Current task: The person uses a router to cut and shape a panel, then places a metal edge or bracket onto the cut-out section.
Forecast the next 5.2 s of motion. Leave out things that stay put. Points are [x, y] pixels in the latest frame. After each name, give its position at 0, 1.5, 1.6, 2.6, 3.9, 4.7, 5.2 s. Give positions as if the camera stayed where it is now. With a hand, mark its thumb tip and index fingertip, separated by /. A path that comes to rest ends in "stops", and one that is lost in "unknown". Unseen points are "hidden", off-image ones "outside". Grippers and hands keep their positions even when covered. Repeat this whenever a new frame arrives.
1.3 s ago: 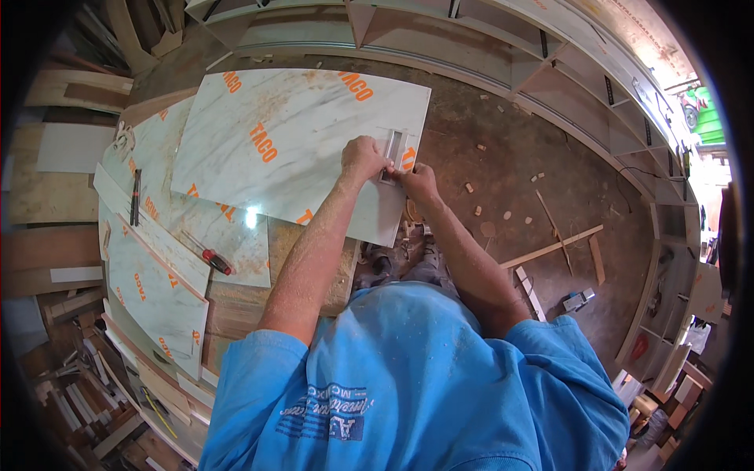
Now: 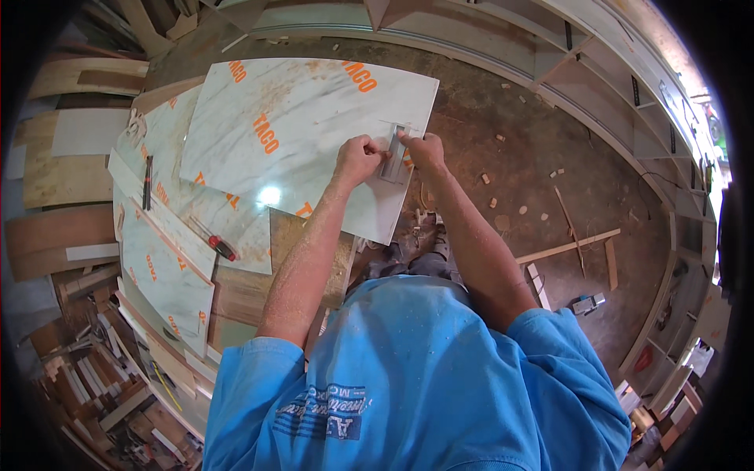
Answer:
metal recessed handle: [395, 153] [364, 229] [364, 228] [324, 229] [282, 215] [371, 230] [370, 231]
left hand: [389, 158]/[374, 158] [371, 254]/[358, 240] [368, 249]/[358, 241] [324, 239]/[323, 239] [290, 224]/[283, 227] [372, 246]/[364, 243] [368, 256]/[362, 239]
right hand: [398, 134]/[405, 143] [412, 224]/[409, 218] [411, 226]/[408, 220] [382, 257]/[365, 244] [392, 259]/[376, 244] [416, 226]/[410, 214] [387, 219]/[393, 221]

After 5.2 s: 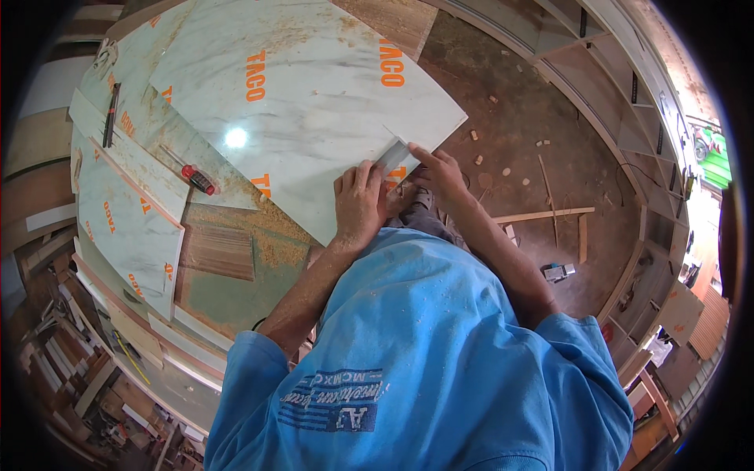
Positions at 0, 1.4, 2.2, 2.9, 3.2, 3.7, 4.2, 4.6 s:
metal recessed handle: [390, 159] [358, 174] [363, 165] [378, 160] [384, 160] [381, 160] [400, 156] [393, 158]
left hand: [386, 187]/[381, 167] [370, 206]/[365, 176] [355, 163]/[344, 160] [368, 143]/[364, 135] [381, 153]/[371, 139] [374, 160]/[362, 144] [394, 170]/[387, 148] [391, 185]/[376, 156]
right hand: [413, 148]/[413, 153] [447, 190]/[439, 191] [471, 224]/[467, 227] [456, 270]/[457, 271] [451, 290]/[452, 291] [460, 267]/[461, 268] [479, 248]/[479, 250] [497, 229]/[494, 229]

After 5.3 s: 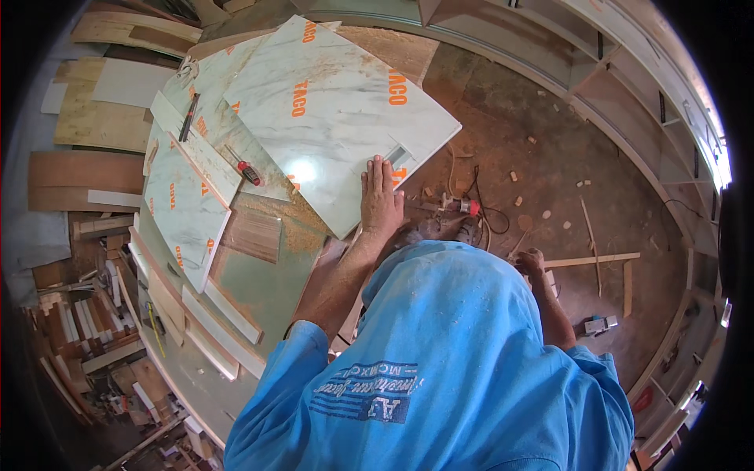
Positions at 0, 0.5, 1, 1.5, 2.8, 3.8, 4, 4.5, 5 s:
marble-patterned panel with routed recess: [338, 112] [338, 112] [338, 112] [338, 112] [347, 95] [531, 391] [524, 464] outside outside
metal recessed handle: [395, 158] [386, 173] [380, 160] [387, 158] [263, 226] hidden hidden hidden hidden
left hand: [401, 193]/[386, 160] [429, 186]/[418, 149] [407, 193]/[385, 158] [399, 167]/[386, 166] [301, 160]/[294, 162] [551, 368]/[554, 368] [565, 389]/[562, 386] [582, 331]/[568, 322] [642, 385]/[642, 375]
right hand: [517, 253]/[518, 253] [509, 254]/[513, 253] [496, 263]/[499, 264] [471, 237]/[474, 239] [426, 133]/[435, 120] outside outside outside outside

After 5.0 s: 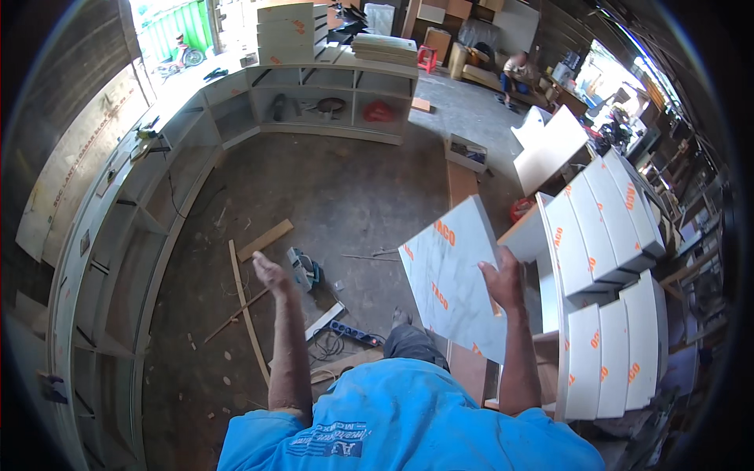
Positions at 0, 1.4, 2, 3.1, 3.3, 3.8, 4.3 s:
marble-patterned panel with routed recess: [457, 280] [405, 92] [432, 97] [436, 90] [422, 95] [427, 96] [427, 91]
left hand: [255, 256]/[258, 250] [307, 84]/[317, 90] [391, 113]/[388, 128] [420, 8]/[426, 5] [421, 11]/[428, 10] [448, 7]/[449, 10] [454, 9]/[447, 11]
right hand: [482, 263]/[492, 257] [415, 90]/[413, 86] [445, 93]/[446, 91] [442, 88]/[439, 86] [433, 92]/[428, 91] stops

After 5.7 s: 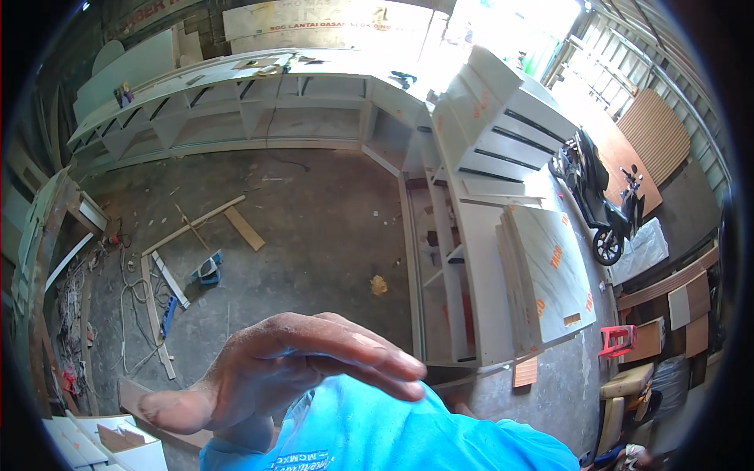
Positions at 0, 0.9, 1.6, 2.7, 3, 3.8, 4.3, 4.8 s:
left hand: [131, 397]/[370, 350] [36, 268]/[80, 205] [30, 217]/[51, 187] [155, 383]/[163, 392] [109, 379]/[114, 387] [53, 331]/[56, 336] [43, 289]/[45, 291] [33, 259]/[35, 262]
right hand: [443, 396]/[449, 393] [339, 284]/[339, 283] [218, 258]/[220, 257] [139, 279]/[142, 278] [99, 291]/[102, 291] [87, 294]/[90, 295] [78, 304]/[80, 308] [74, 263]/[75, 264]

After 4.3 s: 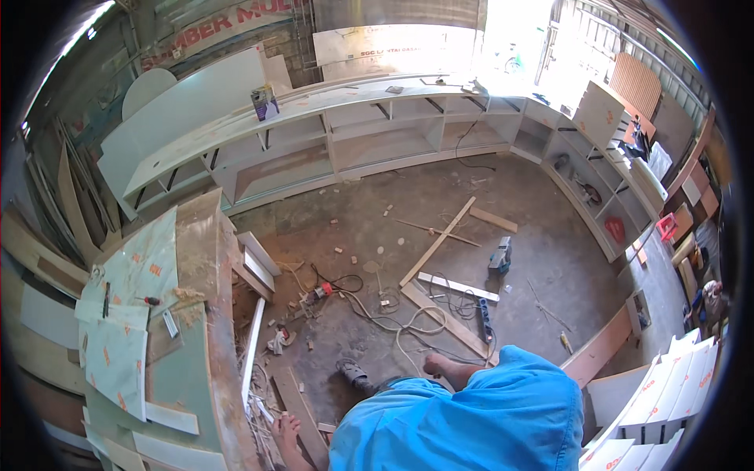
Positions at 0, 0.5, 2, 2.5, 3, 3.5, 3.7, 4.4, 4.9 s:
marble-patterned panel with narrow slot: [118, 365] [118, 365] [118, 365] [118, 365] [115, 353] [116, 357] [117, 342] [126, 314] [140, 298]
left hand: [282, 413]/[285, 413] [213, 369]/[219, 374] [161, 320]/[157, 320] [184, 395]/[182, 398] [140, 411]/[147, 429] [141, 414]/[154, 432] [136, 401]/[152, 416] [169, 335]/[183, 335] [147, 352]/[147, 348]
right hand: [426, 369]/[428, 372] [360, 322]/[362, 323] [364, 362]/[366, 359] [334, 307]/[332, 304] [343, 324]/[345, 323] [324, 320]/[325, 320] [281, 292]/[283, 294] [172, 299]/[178, 305] [200, 267]/[206, 272]

